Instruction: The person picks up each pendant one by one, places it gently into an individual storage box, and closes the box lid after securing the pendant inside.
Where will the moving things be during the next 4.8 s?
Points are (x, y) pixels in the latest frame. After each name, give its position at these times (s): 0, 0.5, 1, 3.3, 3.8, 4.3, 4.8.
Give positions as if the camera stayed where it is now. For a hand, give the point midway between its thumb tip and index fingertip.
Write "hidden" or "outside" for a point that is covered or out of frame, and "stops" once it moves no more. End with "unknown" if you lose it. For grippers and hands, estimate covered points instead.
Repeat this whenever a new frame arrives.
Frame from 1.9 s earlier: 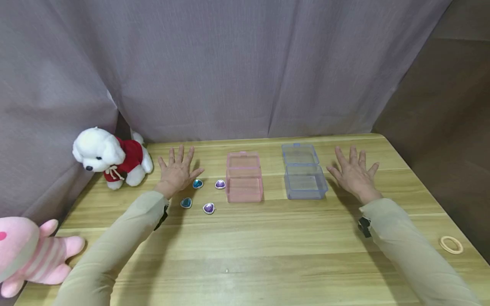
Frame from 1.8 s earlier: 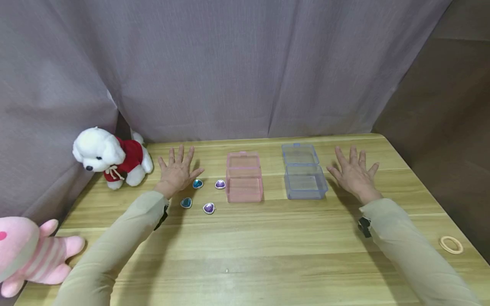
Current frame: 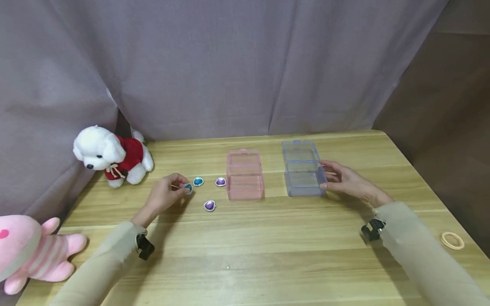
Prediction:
blue heart pendant: (188, 189) (243, 159) (296, 164) hidden (315, 191) stops
left hand: (198, 186) (250, 158) (303, 162) unknown

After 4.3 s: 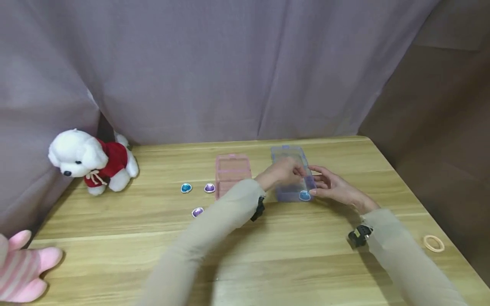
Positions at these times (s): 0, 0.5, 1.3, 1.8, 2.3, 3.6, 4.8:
blue heart pendant: (186, 188) (186, 188) (187, 188) (186, 178) (247, 159) (302, 174) (305, 178)
left hand: (310, 178) (222, 163) (196, 188) (197, 179) (256, 160) (309, 176) (311, 180)

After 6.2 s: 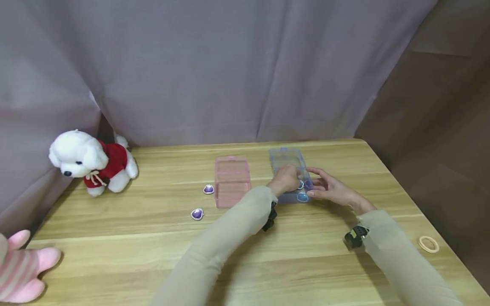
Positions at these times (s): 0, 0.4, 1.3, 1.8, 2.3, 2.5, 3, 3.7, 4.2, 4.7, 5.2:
purple heart pendant: (198, 214) (198, 214) (198, 214) (198, 213) (198, 212) (197, 211) (201, 182) (234, 181) (245, 189) (245, 195) (244, 200)
left hand: (308, 177) (293, 163) (203, 201) (206, 210) (207, 212) (207, 212) (210, 184) (242, 180) (250, 187) (250, 192) (250, 195)
right hand: (315, 180) (318, 177) (256, 180) (252, 179) (252, 180) stops

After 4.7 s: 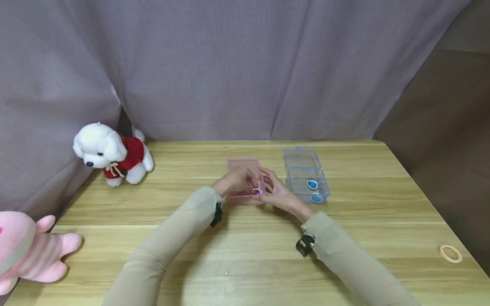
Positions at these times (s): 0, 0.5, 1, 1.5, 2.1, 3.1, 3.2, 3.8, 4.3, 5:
purple heart pendant: (222, 185) (222, 185) (222, 185) (222, 185) (222, 185) (221, 167) (224, 167) (243, 171) (250, 171) (251, 177)
left hand: (262, 191) (262, 194) (257, 183) (227, 178) (231, 186) (232, 167) (235, 167) (251, 170) (258, 169) (257, 178)

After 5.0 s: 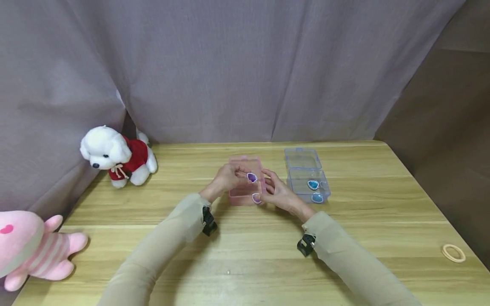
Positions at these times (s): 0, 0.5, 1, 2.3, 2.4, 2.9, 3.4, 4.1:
purple heart pendant: (252, 177) (256, 180) (258, 183) (256, 185) (256, 185) (256, 186) (254, 182) (254, 182)
left hand: (258, 178) (262, 180) (265, 184) (261, 186) (261, 186) (264, 183) (237, 156) (237, 148)

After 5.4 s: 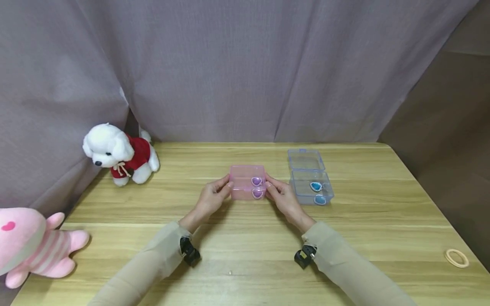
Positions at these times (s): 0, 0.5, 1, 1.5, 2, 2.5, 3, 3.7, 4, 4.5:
left hand: (240, 179) (241, 181) (241, 181) (241, 181) (240, 180) (240, 180) (241, 181) (239, 181) (237, 172) (280, 153)
right hand: (273, 179) (272, 180) (272, 181) (272, 180) (273, 180) (272, 181) (272, 182) (273, 180) (302, 162) (337, 180)

